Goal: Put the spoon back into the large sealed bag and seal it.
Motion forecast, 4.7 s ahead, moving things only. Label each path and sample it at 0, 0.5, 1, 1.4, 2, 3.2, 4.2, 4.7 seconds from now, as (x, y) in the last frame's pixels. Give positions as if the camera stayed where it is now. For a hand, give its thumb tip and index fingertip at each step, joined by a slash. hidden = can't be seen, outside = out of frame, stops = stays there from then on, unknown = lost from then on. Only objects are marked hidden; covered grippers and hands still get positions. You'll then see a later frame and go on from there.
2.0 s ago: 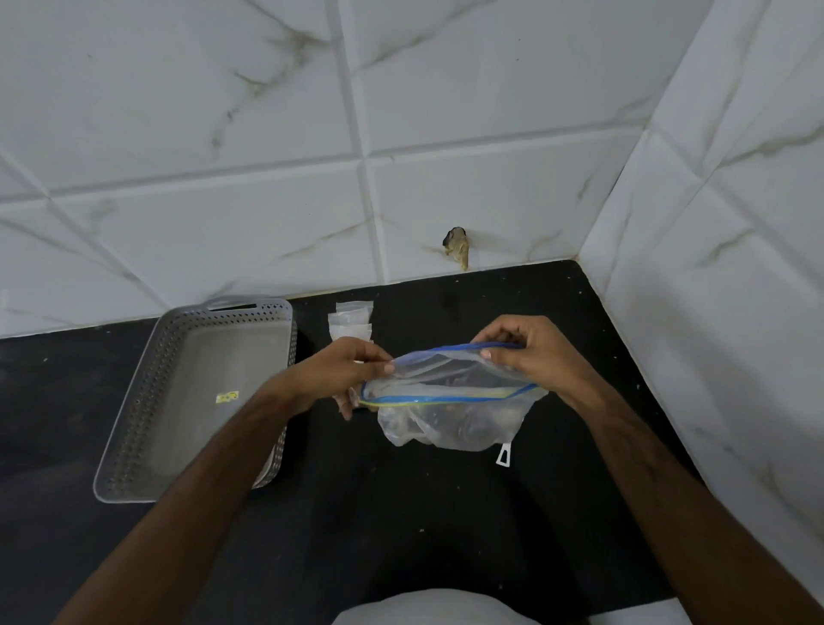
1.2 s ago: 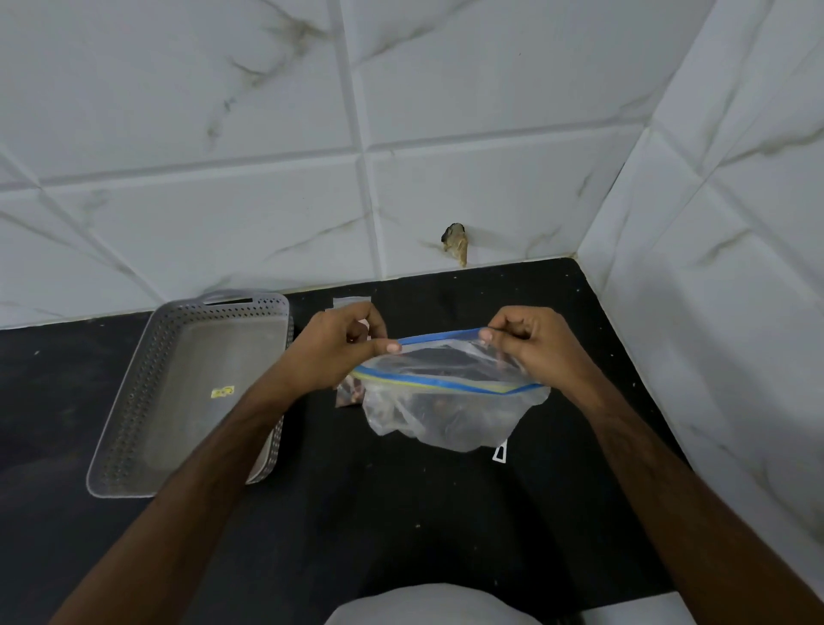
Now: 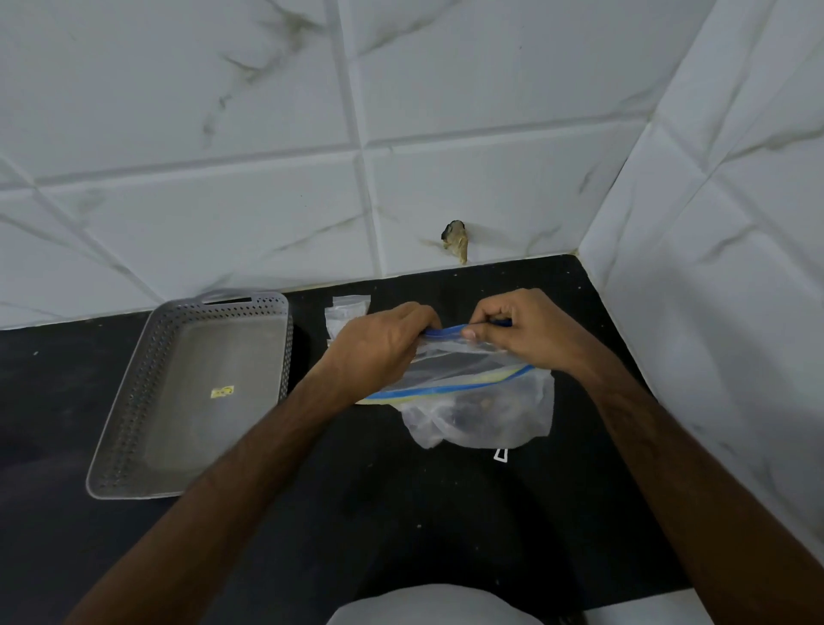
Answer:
large clear zip bag with blue seal: (466, 390) (466, 354) (463, 379) (437, 363) (493, 324) (467, 328) (470, 322) (459, 330)
left hand: (418, 335)/(431, 329) (371, 327)/(383, 322) (385, 305)/(379, 311) (395, 276)/(394, 267) (392, 321)/(391, 324) (363, 324)/(362, 325) (342, 294)/(350, 306) (344, 294)/(352, 305)
right hand: (464, 334)/(468, 339) (493, 309)/(494, 319) (497, 317)/(490, 321) (439, 341)/(457, 338) (502, 255)/(501, 266) (471, 228)/(491, 255) (494, 211)/(518, 242) (488, 234)/(495, 254)

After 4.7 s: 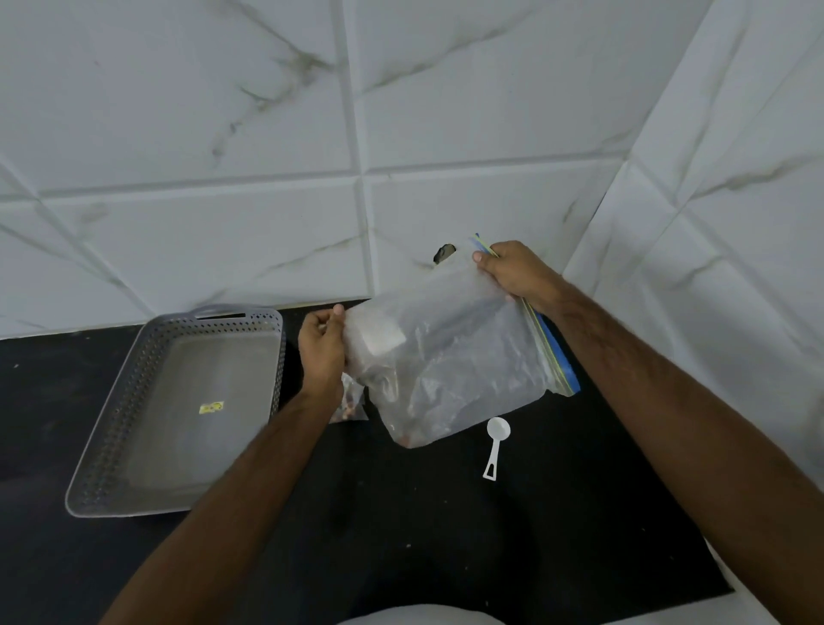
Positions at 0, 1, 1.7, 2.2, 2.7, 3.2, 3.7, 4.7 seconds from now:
large clear zip bag with blue seal: (451, 348) (449, 422) (444, 416) (442, 413) (445, 420) (442, 420) (442, 420) (475, 416)
left hand: (341, 310)/(348, 321) (372, 383)/(371, 381) (372, 375)/(371, 382) (377, 389)/(384, 390) (378, 354)/(380, 351) (376, 345)/(377, 340) (382, 356)/(381, 338) (356, 359)/(362, 350)
right hand: (479, 257)/(486, 276) (462, 337)/(473, 309) (383, 335)/(388, 337) (383, 326)/(391, 330) (396, 361)/(398, 344) (402, 352)/(409, 355) (404, 360)/(407, 364) (434, 358)/(435, 361)

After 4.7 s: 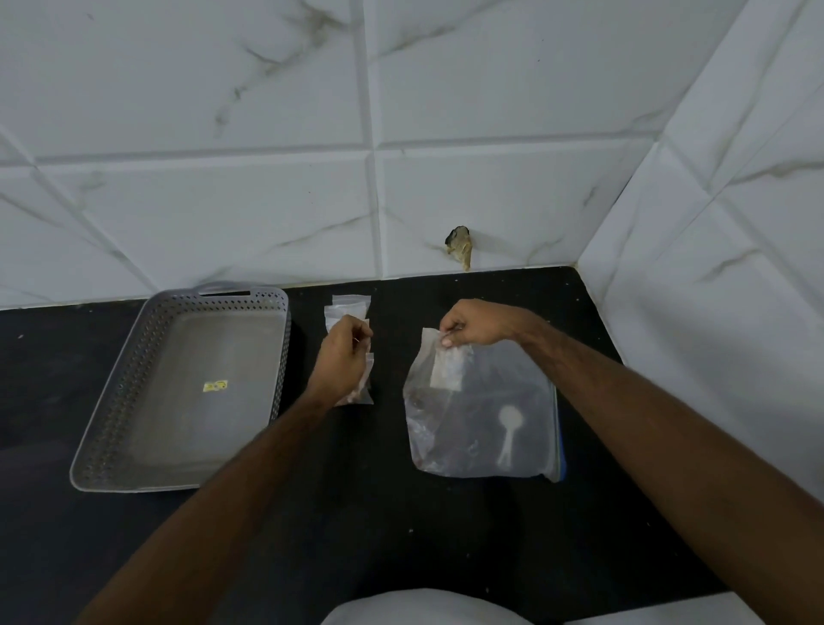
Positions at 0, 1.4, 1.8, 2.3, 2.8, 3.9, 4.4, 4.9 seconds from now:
large clear zip bag with blue seal: (483, 406) (467, 414) (461, 420) (466, 415) (469, 398) (448, 374) (448, 354) (450, 288)
left hand: (363, 343)/(369, 335) (400, 354)/(396, 355) (401, 354)/(395, 355) (402, 348)/(403, 347) (409, 348)/(401, 352) (407, 375)/(408, 368) (411, 363)/(415, 355) (381, 336)/(404, 337)
right hand: (443, 345)/(443, 349) (424, 352)/(424, 359) (428, 347)/(433, 361) (420, 344)/(418, 339) (421, 317)/(427, 317) (503, 343)/(522, 339) (508, 379)/(515, 380) (528, 273)/(533, 273)

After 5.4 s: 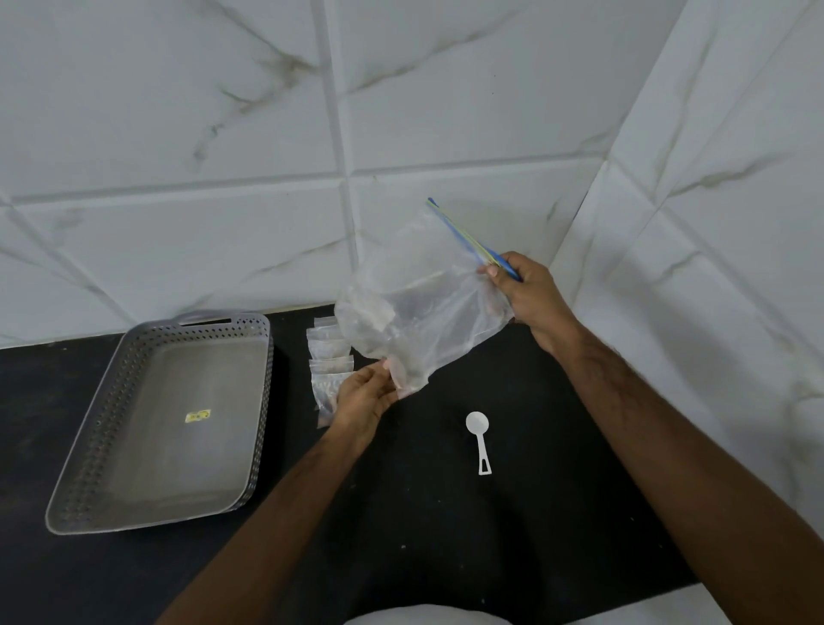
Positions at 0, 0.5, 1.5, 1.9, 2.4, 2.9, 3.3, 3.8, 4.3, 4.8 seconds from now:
large clear zip bag with blue seal: (425, 299) (412, 291) (423, 278) (434, 319) (414, 344) (410, 362) (406, 383) (406, 402) (403, 383) (389, 347)
left hand: (389, 367)/(397, 365) (393, 365)/(393, 359) (393, 385)/(353, 343) (422, 276)/(415, 249) (346, 305)/(339, 311) (356, 338)/(354, 341) (329, 328)/(328, 347) (352, 402)/(323, 370) (341, 377)/(339, 352) (312, 317)/(322, 322)
right hand: (490, 267)/(481, 271) (462, 273)/(456, 280) (467, 238)/(458, 235) (453, 277)/(446, 267) (493, 272)/(502, 277) (469, 335)/(460, 334) (473, 319)/(480, 323) (466, 361)/(485, 344) (465, 360)/(458, 343) (440, 325)/(449, 329)

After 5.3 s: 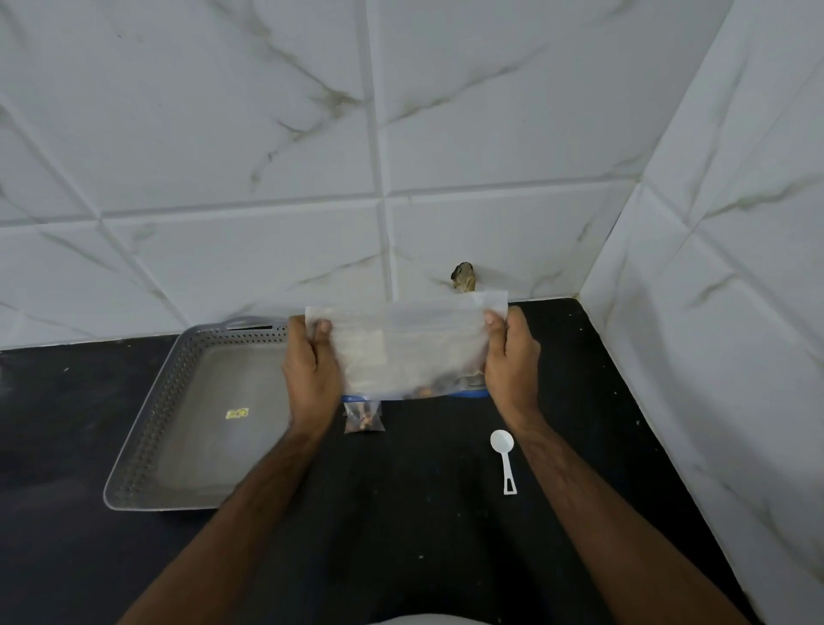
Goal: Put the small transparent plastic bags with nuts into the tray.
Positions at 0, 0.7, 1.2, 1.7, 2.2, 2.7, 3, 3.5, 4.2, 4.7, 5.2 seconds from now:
large clear zip bag with blue seal: (407, 348) (298, 384) (281, 372) (321, 317) (357, 307) (459, 405) (483, 433) (448, 481) (405, 504) (412, 521) (440, 507)
gray perforated plastic tray: (215, 414) (215, 414) (215, 414) (226, 418) (249, 457) (356, 535) (381, 545) (375, 550) stops
left hand: (318, 321)/(322, 333) (214, 394)/(221, 378) (192, 381)/(189, 362) (154, 424)/(150, 414) (189, 401)/(200, 379) (327, 437)/(345, 416) (357, 441)/(371, 424) (434, 505)/(426, 451) (410, 511)/(381, 466) (380, 450)/(402, 431) (427, 434)/(432, 413)
right hand: (490, 315)/(487, 329) (369, 357)/(364, 348) (328, 363)/(325, 357) (357, 322)/(354, 316) (402, 322)/(396, 313) (498, 432)/(492, 415) (523, 470)/(520, 452) (473, 536)/(471, 539) (432, 603)/(416, 547) (443, 595)/(437, 553) (483, 557)/(477, 492)

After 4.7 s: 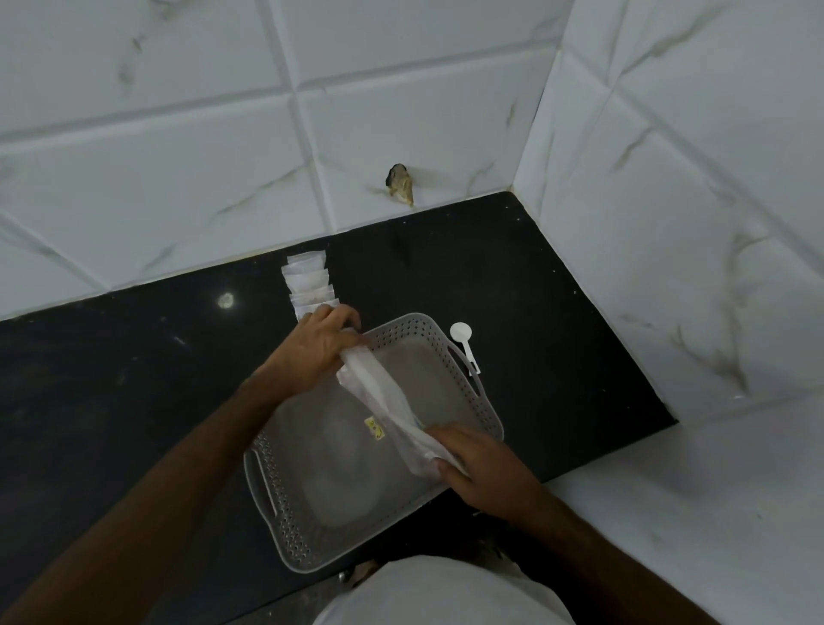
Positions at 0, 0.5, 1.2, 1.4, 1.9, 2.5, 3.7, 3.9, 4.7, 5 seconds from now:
large clear zip bag with blue seal: (393, 412) (416, 395) (449, 381) (448, 380) (448, 388) (449, 387) (464, 404) stops
small clear bag of nuts: (309, 311) (309, 311) (309, 311) (309, 311) (309, 311) (309, 311) (309, 311) (309, 311) (295, 313) (285, 379)
left hand: (350, 362)/(367, 340) (392, 337)/(393, 317) (439, 398)/(413, 346) (422, 362)/(404, 315) (398, 329)/(402, 316) (430, 364)/(416, 321) (326, 338)/(324, 318) (303, 331)/(289, 308) (272, 319)/(271, 305) (265, 376)/(264, 370)
right hand: (432, 462)/(420, 433) (461, 426)/(447, 375) (479, 414)/(472, 360) (490, 410)/(468, 357) (486, 421)/(473, 375) (468, 445)/(473, 363) (382, 349)/(373, 320) (346, 319)/(338, 300) (299, 306)/(300, 305) (296, 370)/(291, 367)

